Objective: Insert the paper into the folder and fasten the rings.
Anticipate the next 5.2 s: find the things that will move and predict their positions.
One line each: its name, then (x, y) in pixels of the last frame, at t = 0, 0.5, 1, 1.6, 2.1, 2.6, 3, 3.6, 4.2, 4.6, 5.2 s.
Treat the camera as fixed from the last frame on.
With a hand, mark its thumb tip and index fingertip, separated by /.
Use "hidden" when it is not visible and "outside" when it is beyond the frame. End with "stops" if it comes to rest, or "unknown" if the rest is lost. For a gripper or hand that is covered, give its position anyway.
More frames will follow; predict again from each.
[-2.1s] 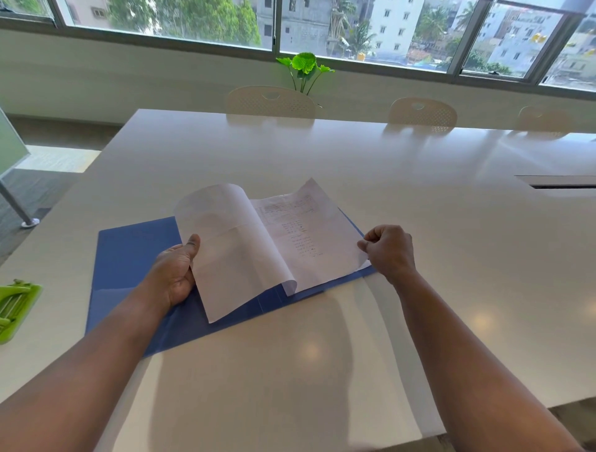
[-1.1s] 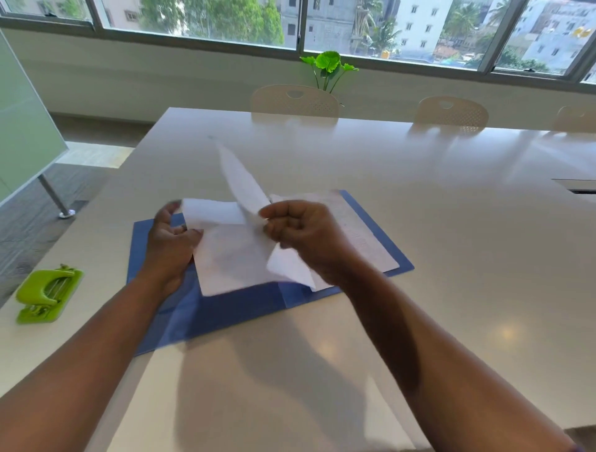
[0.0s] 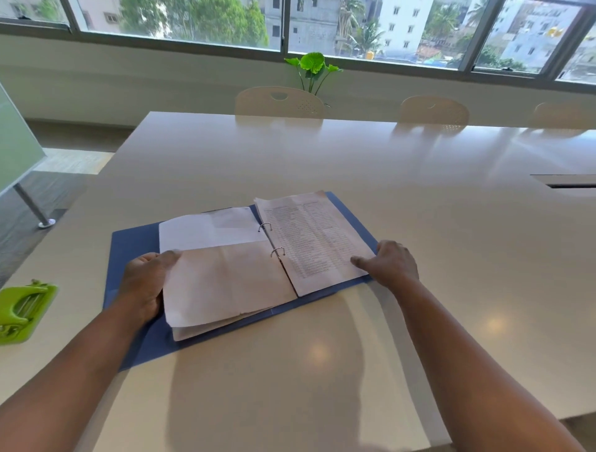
stack of printed paper sheets: (264, 259) (264, 260) (264, 256) (263, 249) (262, 252) (263, 260) (263, 259) (229, 264) (221, 264) stops
left hand: (182, 252)/(171, 262) (182, 253)/(173, 265) (179, 253)/(172, 268) (164, 235)/(190, 262) (180, 255)/(182, 262) (180, 257)/(177, 257) (180, 257)/(169, 252) (178, 266)/(186, 262) (163, 241)/(181, 251) (177, 261)/(166, 265) (183, 254)/(175, 251)
right hand: (353, 259)/(377, 259) (367, 264)/(376, 257) (359, 216)/(357, 223) (205, 285)/(208, 288) (217, 276)/(228, 271) (349, 261)/(377, 253) (360, 255)/(368, 253) (265, 223)/(277, 249) (197, 304)/(207, 287) (249, 279)/(260, 258) (238, 292)/(256, 266)

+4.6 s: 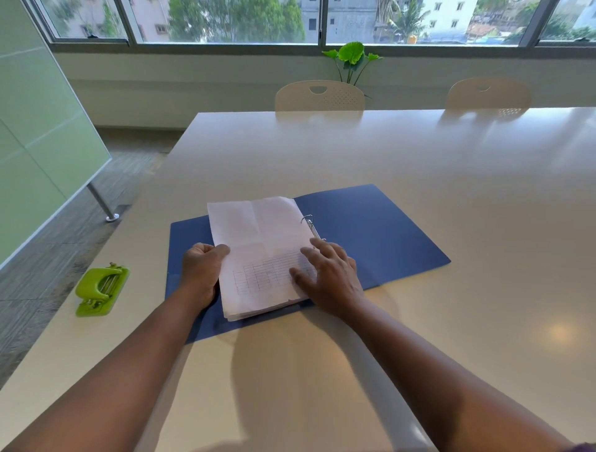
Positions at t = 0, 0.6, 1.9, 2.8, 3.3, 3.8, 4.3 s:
stack of printed paper sheets: (264, 256) (265, 255) (362, 217) (362, 237) (364, 248) stops
left hand: (227, 250)/(218, 253) (233, 243)/(225, 241) (329, 250)/(322, 230) (324, 257)/(316, 250) (309, 232)/(310, 222) (320, 216)/(316, 217) (318, 220)/(314, 212)
right hand: (293, 268)/(303, 249) (284, 280)/(299, 256) (388, 238)/(388, 232) (356, 246)/(362, 226) (310, 269)/(327, 240) stops

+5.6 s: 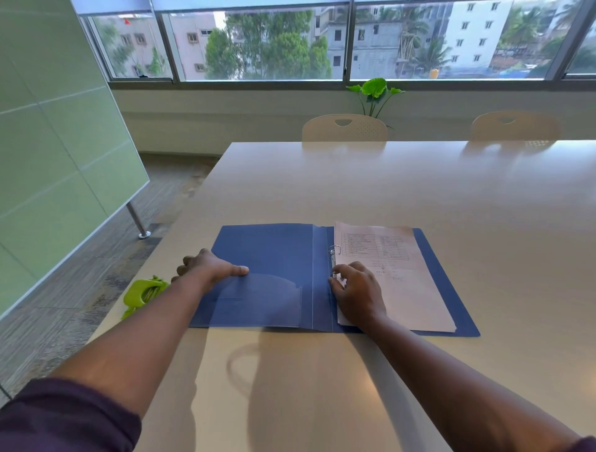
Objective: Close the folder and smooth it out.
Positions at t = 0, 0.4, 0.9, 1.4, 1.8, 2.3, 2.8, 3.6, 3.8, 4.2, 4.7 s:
blue ring binder: (319, 278) (320, 277) (319, 276) (330, 270) (349, 262) (400, 269) (387, 276) (328, 270) (329, 271) (330, 272) (334, 269)
left hand: (250, 273)/(207, 263) (257, 267)/(206, 262) (236, 249)/(207, 246) (263, 176)/(268, 180) (328, 181)/(338, 182) (364, 268)/(353, 247) (356, 272)/(335, 256) (296, 258)/(274, 235) (301, 257)/(276, 236) (298, 262)/(295, 238) (329, 264)/(323, 241)
right hand: (333, 277)/(334, 271) (334, 277)/(334, 271) (334, 277)/(335, 271) (333, 276)/(331, 274) (383, 228)/(373, 237) (453, 237)/(446, 250) (413, 285)/(441, 288) (363, 274)/(379, 267) (363, 278)/(381, 271) (365, 279)/(376, 269) (335, 268)/(340, 250)

